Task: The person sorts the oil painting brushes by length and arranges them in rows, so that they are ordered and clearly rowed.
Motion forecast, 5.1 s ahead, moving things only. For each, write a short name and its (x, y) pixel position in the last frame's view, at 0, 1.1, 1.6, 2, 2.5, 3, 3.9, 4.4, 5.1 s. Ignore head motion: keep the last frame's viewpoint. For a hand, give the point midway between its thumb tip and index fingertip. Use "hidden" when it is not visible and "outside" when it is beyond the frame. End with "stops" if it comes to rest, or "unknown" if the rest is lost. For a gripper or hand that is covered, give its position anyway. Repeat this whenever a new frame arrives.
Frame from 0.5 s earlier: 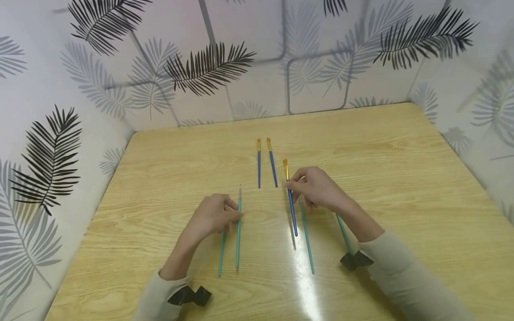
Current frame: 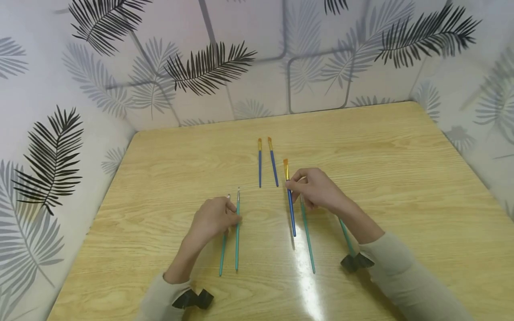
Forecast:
blue paintbrush with gold ferrule: (290, 198) (286, 180) (287, 171) (286, 169) (286, 164) (289, 163) (287, 158) (285, 156) (283, 159)
left hand: (241, 213) (241, 217) (241, 218) (242, 221) (241, 224) (242, 223) (242, 215) (265, 209) (284, 219)
right hand: (286, 184) (282, 169) (284, 162) (283, 160) (283, 156) (286, 155) (284, 152) (282, 152) (280, 154)

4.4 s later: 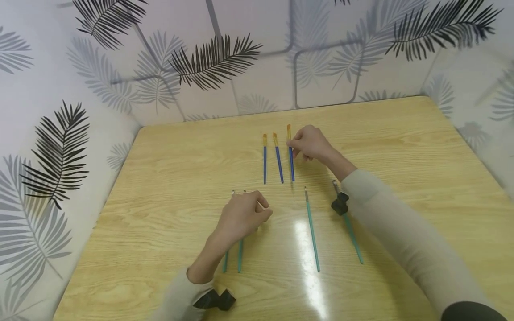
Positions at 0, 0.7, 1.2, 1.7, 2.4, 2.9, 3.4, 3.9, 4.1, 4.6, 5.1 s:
left hand: (269, 206) (289, 216) (293, 219) (291, 218) (296, 215) (301, 213) (303, 212) (306, 214) (305, 213) (307, 212) (309, 220)
right hand: (288, 148) (286, 150) (287, 154) (287, 154) (293, 145) (299, 147) (307, 148) (314, 151) (316, 153) (322, 163) (334, 176)

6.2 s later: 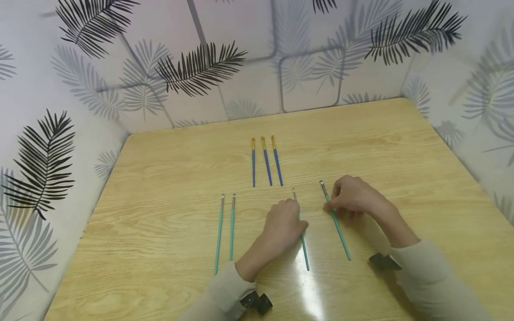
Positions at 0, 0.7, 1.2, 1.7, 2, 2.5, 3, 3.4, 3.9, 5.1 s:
thin teal paintbrush: (301, 229) (297, 228) (293, 227) (283, 225) (279, 225) (265, 228) (258, 233) (253, 234) (248, 235) (242, 233)
long teal paintbrush: (336, 220) (333, 221) (331, 218) (313, 213) (304, 215) (296, 222) (289, 227) (283, 229) (272, 234) (259, 232)
left hand: (299, 218) (294, 218) (289, 217) (278, 215) (277, 212) (263, 214) (256, 217) (252, 218) (247, 220) (240, 224)
right hand: (326, 203) (327, 209) (325, 205) (308, 199) (301, 200) (292, 207) (285, 210) (279, 213) (270, 219) (259, 218)

